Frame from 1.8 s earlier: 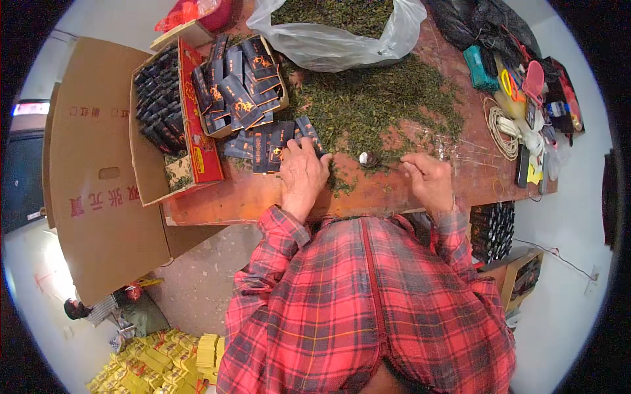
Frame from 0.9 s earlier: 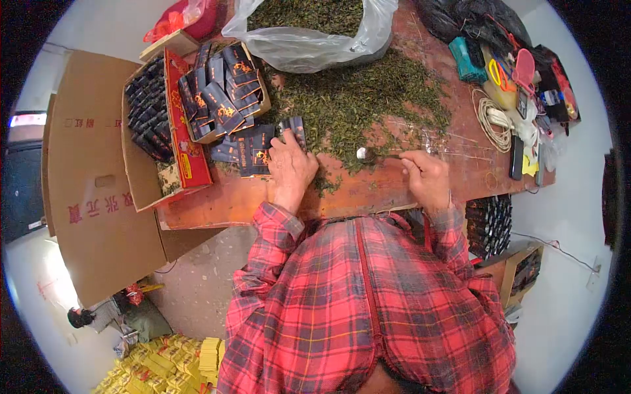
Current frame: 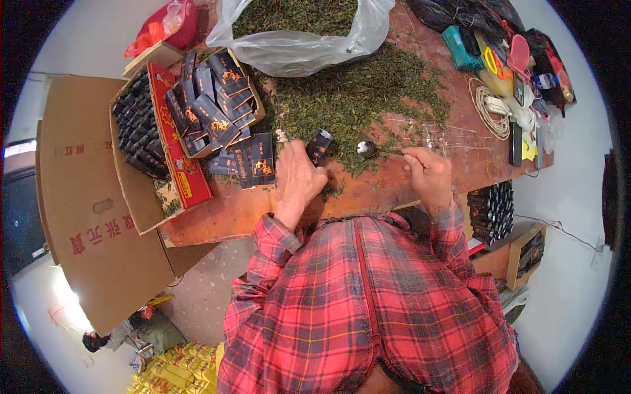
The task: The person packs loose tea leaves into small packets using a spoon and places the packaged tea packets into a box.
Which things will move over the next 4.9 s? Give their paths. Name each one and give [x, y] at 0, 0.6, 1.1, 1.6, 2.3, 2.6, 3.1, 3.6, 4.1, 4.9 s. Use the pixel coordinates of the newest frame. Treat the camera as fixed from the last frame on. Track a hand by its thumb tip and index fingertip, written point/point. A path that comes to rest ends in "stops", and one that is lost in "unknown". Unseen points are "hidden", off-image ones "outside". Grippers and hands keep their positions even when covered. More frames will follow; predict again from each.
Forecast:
metal spoon: [387, 151] [408, 130] [395, 115] [390, 123] [396, 125] [401, 125] [396, 124] [390, 121] [384, 124] [409, 128]
black tea packet with orange print: [318, 146] [334, 123] [347, 103] [364, 111] [339, 129] [339, 131] [340, 129] [341, 129] [341, 129] [331, 133]
left hand: [314, 166]/[302, 147] [329, 140]/[318, 123] [346, 122]/[336, 107] [360, 128]/[352, 107] [335, 146]/[328, 119] [333, 145]/[327, 117] [334, 147]/[328, 118] [337, 145]/[331, 117] [336, 145]/[331, 117] [330, 147]/[321, 120]
right hand: [410, 156]/[407, 151] [429, 140]/[427, 134] [415, 125]/[412, 119] [411, 127]/[404, 123] [421, 134]/[416, 128] [428, 135]/[423, 130] [427, 136]/[421, 131] [420, 134]/[415, 128] [414, 145]/[403, 135] [437, 148]/[433, 140]

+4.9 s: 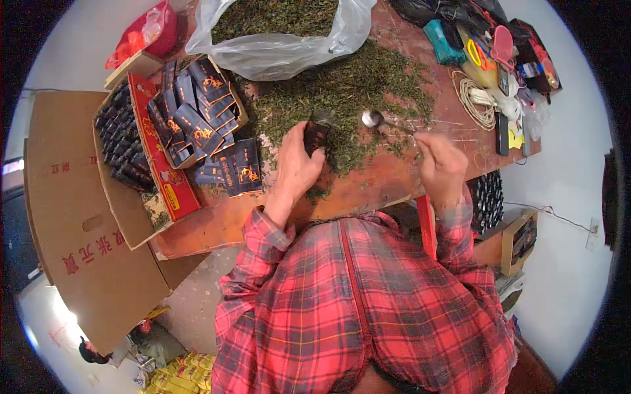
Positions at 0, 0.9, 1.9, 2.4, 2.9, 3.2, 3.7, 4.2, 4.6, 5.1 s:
metal spoon: [394, 126] [372, 137] [379, 133] [390, 125] [387, 121] [383, 120] [377, 126] [372, 124] [363, 135] [358, 135]
black tea packet with orange print: [315, 135] [337, 128] [332, 137] [332, 138] [331, 139] [331, 137] [331, 137] [331, 138] [331, 140] [329, 144]
left hand: [316, 150]/[304, 123] [342, 145]/[326, 121] [335, 153]/[322, 127] [332, 154]/[320, 125] [330, 153]/[320, 126] [330, 153]/[319, 126] [329, 153]/[319, 126] stops
right hand: [424, 144]/[420, 136] [392, 141]/[387, 138] [407, 142]/[402, 137] [422, 137]/[417, 131] [424, 132]/[416, 127] [420, 130]/[412, 126] [410, 143]/[402, 137] [408, 150]/[396, 138] [394, 161]/[383, 148] [404, 160]/[385, 143]

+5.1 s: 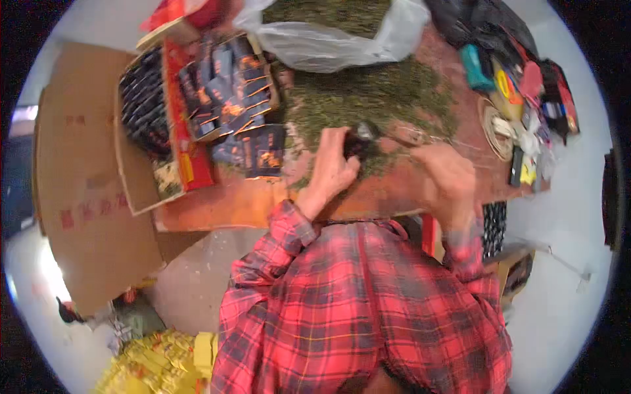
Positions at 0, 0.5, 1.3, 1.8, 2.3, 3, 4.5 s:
metal spoon: [392, 139] [391, 137] [374, 145] [368, 148] [362, 147] [365, 146] [392, 163]
black tea packet with orange print: [357, 144] [318, 159] [140, 154] [143, 150] stops
left hand: [352, 156]/[347, 128] [317, 169]/[298, 135] [145, 159]/[131, 160] [147, 156]/[136, 159] [145, 156]/[133, 158] [311, 269]/[309, 268] [276, 208]/[263, 198]
right hand: [430, 171]/[417, 152] [428, 153]/[421, 148] [405, 155]/[400, 151] [394, 155]/[391, 150] [392, 149]/[385, 145] [389, 142]/[385, 141] [415, 168]/[413, 165]

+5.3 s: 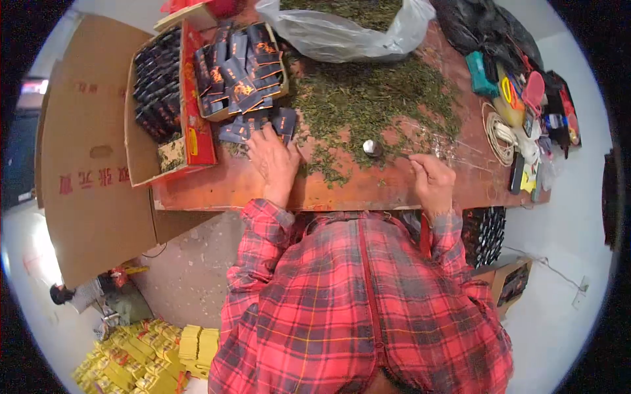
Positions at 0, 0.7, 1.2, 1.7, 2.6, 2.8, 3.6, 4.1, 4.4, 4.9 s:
metal spoon: [394, 154] [395, 154] [408, 129] [409, 123] [412, 130] [416, 130] [422, 123] [419, 117] [419, 119] [427, 116]
black tea packet with orange print: [284, 126] [333, 131] [356, 102] [378, 106] [360, 119] [360, 121] [366, 124] [366, 123] [371, 122] [361, 119]
left hand: [287, 143]/[267, 125] [334, 146]/[326, 124] [354, 114]/[347, 93] [374, 118]/[367, 95] [360, 130]/[356, 106] [360, 132]/[355, 107] [364, 134]/[360, 107] [366, 136]/[359, 108] [366, 138]/[360, 111] [365, 132]/[356, 106]
right hand: [416, 162]/[413, 157] [417, 160]/[413, 158] [427, 135]/[423, 133] [427, 132]/[423, 127] [435, 141]/[432, 134] [438, 142]/[435, 134] [443, 141]/[441, 132] [447, 148]/[437, 133] [441, 151]/[436, 134] [452, 141]/[448, 131]

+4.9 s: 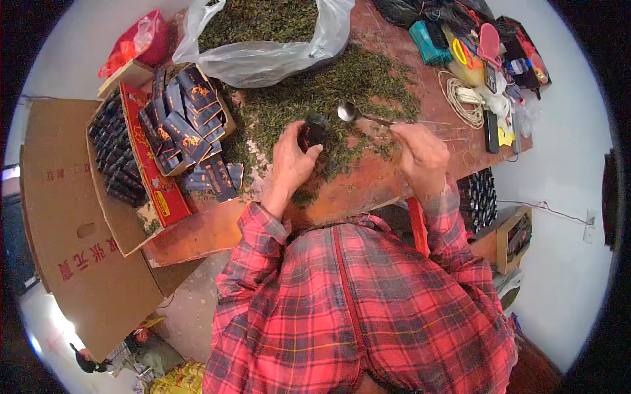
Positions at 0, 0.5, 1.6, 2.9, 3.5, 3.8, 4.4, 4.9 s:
metal spoon: [371, 118] [378, 128] [368, 122] [377, 114] [371, 112] [367, 112] [361, 111] [357, 114]
black tea packet with orange print: [312, 133] [312, 112] [324, 122] [327, 127] stops
left hand: [317, 147]/[302, 123] [317, 125]/[301, 107] [328, 134]/[313, 112] [329, 139]/[317, 114] [326, 141]/[314, 118] stops
right hand: [405, 136]/[397, 128] [398, 135]/[396, 132] [392, 130]/[388, 125] [408, 122]/[402, 117] [405, 125]/[398, 117] [408, 134]/[390, 121] [403, 134]/[387, 120] [394, 139]/[382, 126]

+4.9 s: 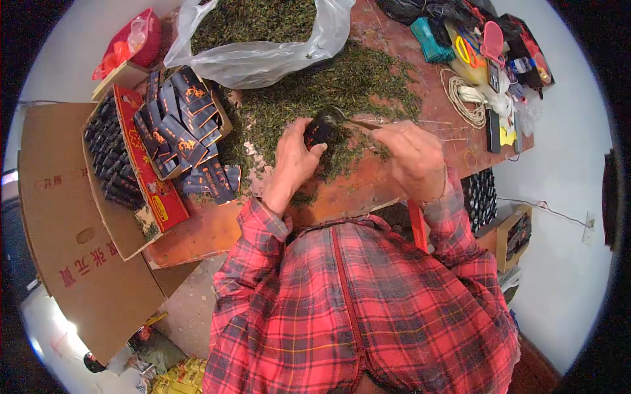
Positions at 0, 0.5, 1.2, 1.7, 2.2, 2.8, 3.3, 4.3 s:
metal spoon: [355, 121] [354, 127] [343, 133] [335, 141] [325, 144] [319, 146] [319, 150] [326, 152]
black tea packet with orange print: [320, 131] [314, 135] [130, 228] [122, 199] [127, 192] stops
left hand: [322, 145]/[308, 119] [317, 147]/[303, 121] [152, 231]/[131, 215] [131, 199]/[117, 206] [136, 190]/[121, 198] [137, 189]/[125, 198] [210, 192]/[196, 190] [229, 195]/[209, 183]
right hand: [393, 147]/[381, 135] [402, 144]/[389, 134] [384, 137]/[377, 131] [367, 142]/[362, 139] [355, 144]/[350, 140] [348, 144]/[343, 141] [348, 149]/[343, 146] [352, 152]/[347, 149]

